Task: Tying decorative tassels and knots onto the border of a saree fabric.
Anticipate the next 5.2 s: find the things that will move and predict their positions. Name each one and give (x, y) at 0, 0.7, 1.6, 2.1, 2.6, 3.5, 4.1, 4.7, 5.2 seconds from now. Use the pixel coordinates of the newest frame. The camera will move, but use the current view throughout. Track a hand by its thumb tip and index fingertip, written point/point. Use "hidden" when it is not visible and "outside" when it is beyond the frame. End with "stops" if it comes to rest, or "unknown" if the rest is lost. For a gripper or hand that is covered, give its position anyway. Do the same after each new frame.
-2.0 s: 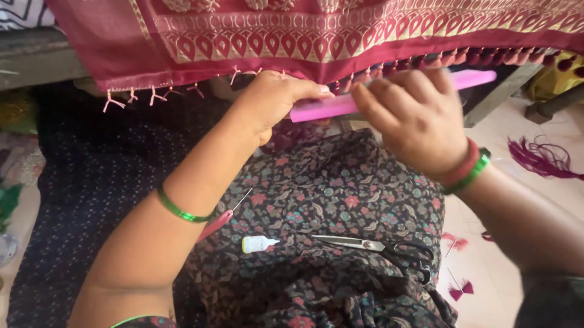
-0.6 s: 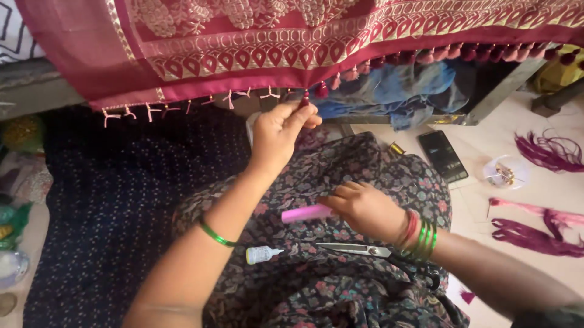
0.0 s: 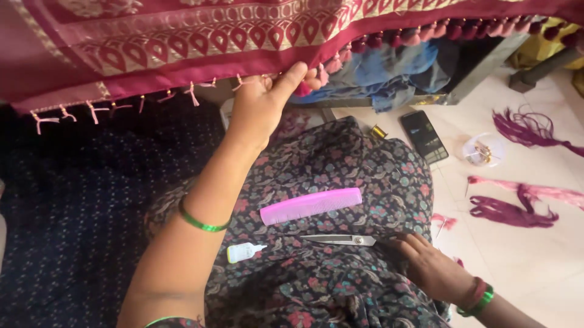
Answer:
black-handled scissors: (370, 241) (400, 177) (343, 92) (351, 108) (354, 185) (349, 237) stops
light pink tassel thread bundle: (182, 239) (182, 239) (182, 239) (182, 239) (182, 239) (182, 239) (182, 239) (167, 232) (288, 201)
magenta tassel: (303, 88) (281, 88) (283, 87) (283, 85) (281, 91) (257, 108) (266, 101) (276, 93) (276, 93)
left hand: (301, 69)/(312, 76) (279, 76)/(286, 75) (281, 99)/(293, 97) (287, 108)/(292, 105) (264, 77)/(280, 82) (255, 94)/(260, 99) (206, 148)/(214, 145) (235, 216)/(233, 213) (321, 212)/(321, 210)
right hand: (408, 270)/(393, 243) (421, 225)/(420, 199) (387, 136)/(405, 105) (384, 145)/(398, 126) (389, 209)/(392, 193) (400, 236)/(393, 227) (391, 183)/(389, 178) (328, 200)/(329, 194) (348, 163)/(334, 161)

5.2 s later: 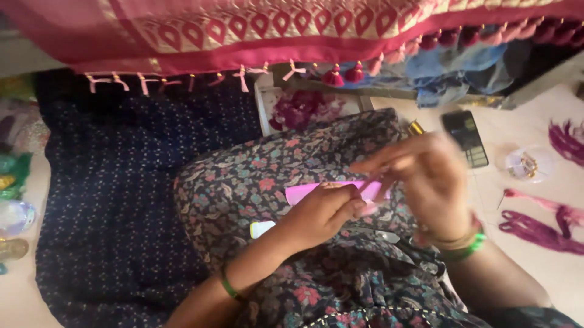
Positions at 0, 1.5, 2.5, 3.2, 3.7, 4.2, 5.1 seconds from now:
light pink tassel thread bundle: (367, 208) (336, 147) (325, 139) (329, 149) (351, 100) (422, 65) (319, 128)
left hand: (359, 205)/(358, 203) (316, 132)/(319, 118) (320, 139)/(320, 134) (329, 120)/(349, 129) (328, 125)/(339, 133) (318, 126)/(331, 126) (313, 135)/(326, 133)
right hand: (410, 164)/(395, 160) (357, 131)/(336, 111) (345, 128)/(329, 116) (366, 117)/(365, 110) (448, 43)/(478, 15) outside/(577, 21) (336, 104)/(326, 111)

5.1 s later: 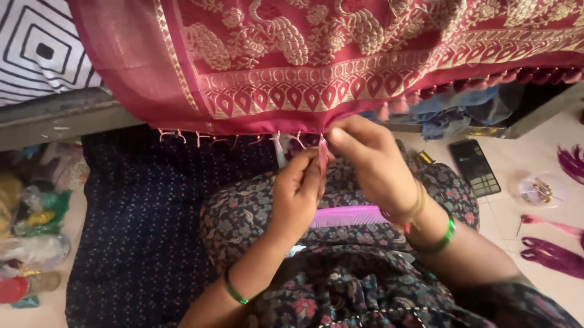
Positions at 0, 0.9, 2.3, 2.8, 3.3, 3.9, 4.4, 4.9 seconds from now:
pink plastic comb: (350, 216) (350, 216) (350, 216) (350, 216) (377, 193) (396, 156) (399, 130) (401, 126)
light pink tassel thread bundle: (323, 157) (331, 157) (316, 153) (316, 154) (320, 163) (322, 155) (322, 143) (315, 166)
left hand: (320, 163)/(331, 161) (316, 134)/(320, 127) (308, 145)/(316, 149) (312, 137)/(321, 134) (318, 134)/(326, 148) (321, 132)/(330, 141) (317, 129)/(327, 134) (312, 129)/(322, 134)
right hand: (337, 136)/(329, 141) (340, 172)/(331, 184) (319, 128)/(314, 134) (342, 180)/(345, 178) (379, 197)/(364, 189) (380, 156)/(361, 159) (375, 138)/(358, 140) (371, 141)/(355, 137)

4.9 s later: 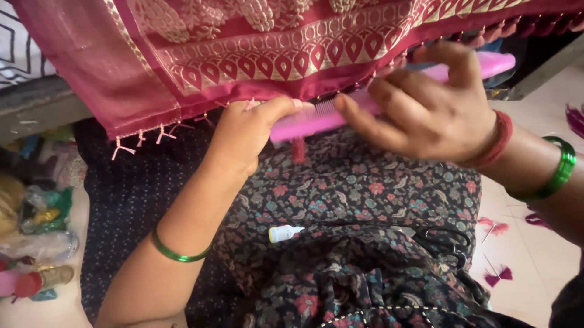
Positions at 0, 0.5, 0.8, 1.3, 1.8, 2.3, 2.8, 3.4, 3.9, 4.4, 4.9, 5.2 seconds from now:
pink plastic comb: (392, 97) (338, 216) (331, 216) stops
light pink tassel thread bundle: (298, 146) (303, 141) (308, 133) (308, 136) (314, 153) (315, 138) (303, 139) (309, 155) (305, 134) (305, 162) (295, 140) (289, 159)
left hand: (292, 106)/(305, 111) (303, 121)/(312, 120) (310, 137)/(309, 134) (308, 119)/(319, 112) (308, 136)/(297, 131) (305, 128)/(315, 125) (305, 127)/(310, 125) (305, 127)/(320, 126) (292, 119)/(307, 116) (304, 134)/(315, 123) (289, 122)/(301, 121) (299, 135)/(304, 134)
right hand: (356, 114)/(335, 110) (344, 223)/(325, 208) (316, 122)/(310, 117) (310, 144)/(305, 124) (311, 122)/(304, 131) (322, 146)/(326, 139) (338, 24)/(354, 21) (334, 183)/(330, 184) (454, 148)/(444, 135) (302, 180)/(280, 149) (319, 171)/(315, 155) (333, 124)/(314, 123)

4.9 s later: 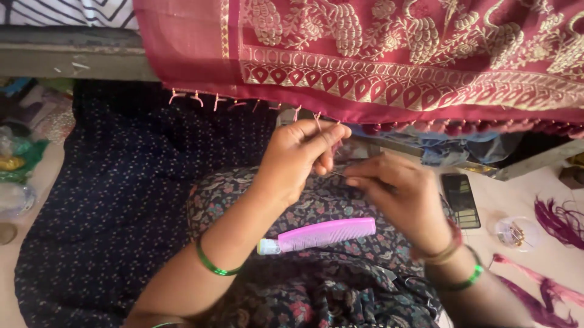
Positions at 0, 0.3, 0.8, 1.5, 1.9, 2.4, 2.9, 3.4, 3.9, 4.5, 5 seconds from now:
light pink tassel thread bundle: (334, 149) (325, 164) (333, 141) (327, 135) (305, 165) (307, 161) (324, 147) (305, 165) (320, 146) (305, 166) (334, 145)
left hand: (335, 131)/(344, 133) (344, 144)/(346, 146) (336, 141)/(341, 148) (323, 133)/(318, 135) (320, 141)/(325, 137) (317, 143)/(323, 139) (321, 142)/(314, 134) (317, 143)/(320, 142) (320, 141)/(320, 136) (321, 139)/(320, 137) (333, 147)/(326, 142)
right hand: (352, 183)/(354, 167) (385, 143)/(371, 137) (332, 129)/(319, 117) (329, 116)/(322, 101) (347, 141)/(347, 132) (350, 152)/(345, 144) (327, 129)/(315, 119) (334, 133)/(329, 120) (355, 158)/(339, 150) (335, 132)/(334, 119) (346, 138)/(339, 137)

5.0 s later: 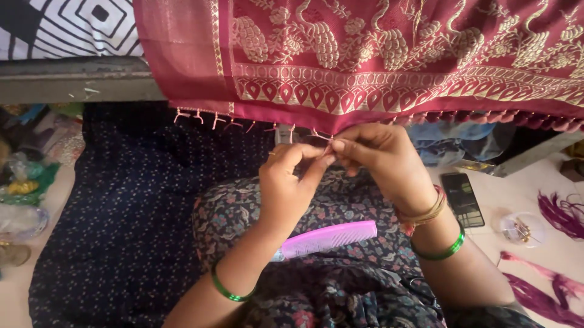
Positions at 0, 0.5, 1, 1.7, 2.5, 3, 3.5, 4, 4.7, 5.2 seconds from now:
light pink tassel thread bundle: (329, 153) (328, 160) (324, 170) (325, 150) (325, 169) (324, 155) (330, 172) (325, 156) (327, 152) (320, 171)
left hand: (329, 154)/(321, 150) (320, 154)/(315, 150) (325, 158)/(327, 155) (324, 163)/(319, 159) (322, 155)/(322, 156) (320, 157)/(317, 155) (323, 160)/(324, 158) (325, 169)/(324, 165) (336, 177)/(332, 167) (319, 159)/(319, 150)
right hand: (341, 145)/(334, 145) (336, 146)/(331, 147) (335, 148)/(332, 146) (330, 148)/(336, 144) (337, 152)/(335, 137) (338, 153)/(334, 144) (348, 153)/(344, 146) (348, 152)/(346, 139) (337, 163)/(340, 158) (342, 156)/(341, 150)

